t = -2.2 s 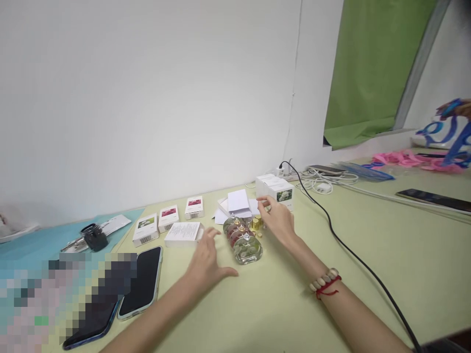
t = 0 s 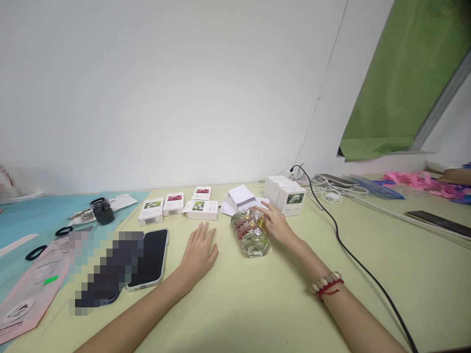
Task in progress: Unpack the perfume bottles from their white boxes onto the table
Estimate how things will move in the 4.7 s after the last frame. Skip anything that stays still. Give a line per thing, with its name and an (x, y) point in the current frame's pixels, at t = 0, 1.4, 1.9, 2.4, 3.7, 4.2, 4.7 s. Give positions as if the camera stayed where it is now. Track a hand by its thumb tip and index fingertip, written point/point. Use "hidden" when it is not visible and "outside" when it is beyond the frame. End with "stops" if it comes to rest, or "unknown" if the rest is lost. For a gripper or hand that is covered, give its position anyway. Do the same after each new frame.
white box with green picture: (292, 201) (310, 195) (280, 204) (209, 247) (220, 245) (222, 251) (222, 251)
left hand: (215, 245)/(217, 231) (212, 246)/(217, 234) (226, 255)/(219, 219) unknown
right hand: (267, 217)/(254, 210) (291, 201)/(322, 200) (257, 222)/(288, 200) (216, 267)/(218, 223) (214, 260)/(223, 231) (215, 259)/(224, 244) (215, 258)/(224, 246)

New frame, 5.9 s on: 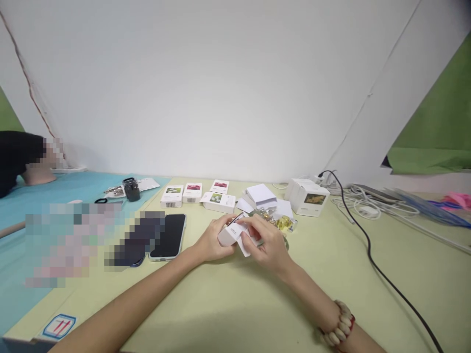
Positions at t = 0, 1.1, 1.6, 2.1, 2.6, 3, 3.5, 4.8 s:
white box with green picture: (234, 233) (229, 229) (228, 228) (231, 232) (230, 230) (225, 217) (221, 213) (221, 213)
small silver bottle cap: hidden hidden hidden hidden (238, 230) (244, 215) (291, 197) (295, 226)
left hand: (232, 247)/(241, 220) (235, 241)/(231, 213) (233, 233)/(230, 210) (230, 232)/(233, 213) (230, 229)/(231, 210) (223, 224)/(222, 203) (219, 224)/(216, 201) (218, 225)/(217, 202)
right hand: (244, 235)/(239, 227) (243, 230)/(239, 224) (242, 233)/(238, 224) (235, 240)/(234, 235) (239, 233)/(237, 225) (248, 223)/(247, 213) (295, 200)/(292, 200) (301, 221)/(301, 215)

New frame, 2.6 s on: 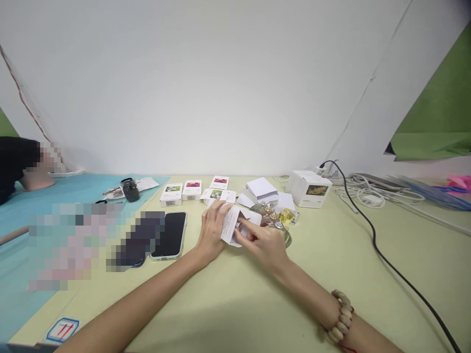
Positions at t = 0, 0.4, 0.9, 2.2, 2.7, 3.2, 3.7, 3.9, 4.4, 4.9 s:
white box with green picture: (231, 226) (226, 213) (222, 209) (222, 210) (234, 227) (237, 233) (237, 231) (236, 226) (233, 219) (228, 218)
small silver bottle cap: (239, 226) (245, 210) (293, 189) (297, 219) (303, 216) stops
left hand: (231, 225)/(231, 206) (224, 220)/(222, 199) (219, 220)/(216, 197) (219, 222)/(216, 198) (236, 235)/(234, 210) (238, 242)/(239, 216) (236, 238)/(240, 212) (234, 230)/(239, 209) (227, 221)/(236, 203) (228, 225)/(235, 201)
right hand: (241, 229)/(238, 221) (249, 218)/(247, 208) (297, 193)/(293, 192) (303, 213)/(304, 208) (242, 229)/(240, 224) (240, 234)/(242, 236) (240, 232)/(242, 234) (243, 227)/(241, 222) (248, 224)/(246, 222) (249, 224)/(246, 221)

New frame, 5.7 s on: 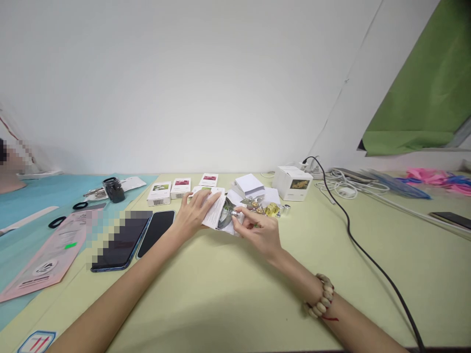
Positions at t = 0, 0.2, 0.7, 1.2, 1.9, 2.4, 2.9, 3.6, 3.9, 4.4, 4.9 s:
white box with green picture: (211, 211) (210, 211) (209, 210) (201, 207) (180, 203) (183, 207) stops
round green perfume bottle: (226, 215) (226, 215) (225, 213) (234, 210) (231, 223) (224, 239) (225, 240) (225, 231) (221, 221) (223, 217) (228, 213)
white cardboard insert: (223, 208) (222, 208) (219, 206) (217, 207) (206, 206) (212, 204) stops
left hand: (214, 219)/(219, 195) (214, 219)/(218, 195) (212, 220)/(216, 194) (199, 216)/(208, 194) (175, 213)/(188, 194) (219, 227)/(227, 211) unknown
right hand: (236, 219)/(234, 214) (236, 219)/(234, 214) (238, 219)/(235, 212) (246, 210)/(241, 205) (237, 218)/(232, 211) (231, 231)/(224, 230) (237, 232)/(225, 231) (242, 218)/(232, 213) (258, 205)/(249, 199) stops

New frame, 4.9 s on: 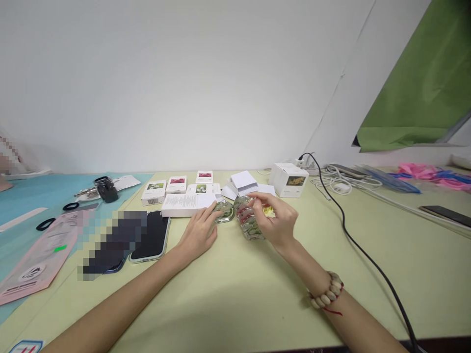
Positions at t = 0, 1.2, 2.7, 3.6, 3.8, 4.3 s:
white box with green picture: (179, 204) (169, 204) (181, 200) (179, 193) (179, 193) (177, 189)
white cardboard insert: (206, 200) (200, 203) (227, 198) (271, 182) (267, 182) (266, 187)
left hand: (214, 228)/(225, 215) (191, 213)/(198, 208) (190, 203)/(198, 195) (206, 224)/(213, 205) (203, 227)/(208, 199) (188, 212)/(198, 199)
right hand: (258, 202)/(249, 197) (255, 204)/(246, 200) (257, 207)/(252, 204) (282, 191)/(277, 181) (281, 195)/(274, 186) (284, 200)/(275, 187)

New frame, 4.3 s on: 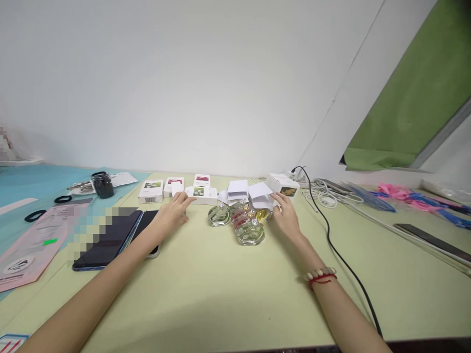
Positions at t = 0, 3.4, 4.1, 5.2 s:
white box with green picture: (177, 190) (177, 172) (185, 177) (218, 179)
white box with yellow-green picture: (287, 189) hidden (232, 236) (199, 220)
right hand: (277, 209)/(269, 195) (227, 220)/(221, 202) (188, 182)/(190, 178) (191, 227)/(185, 206)

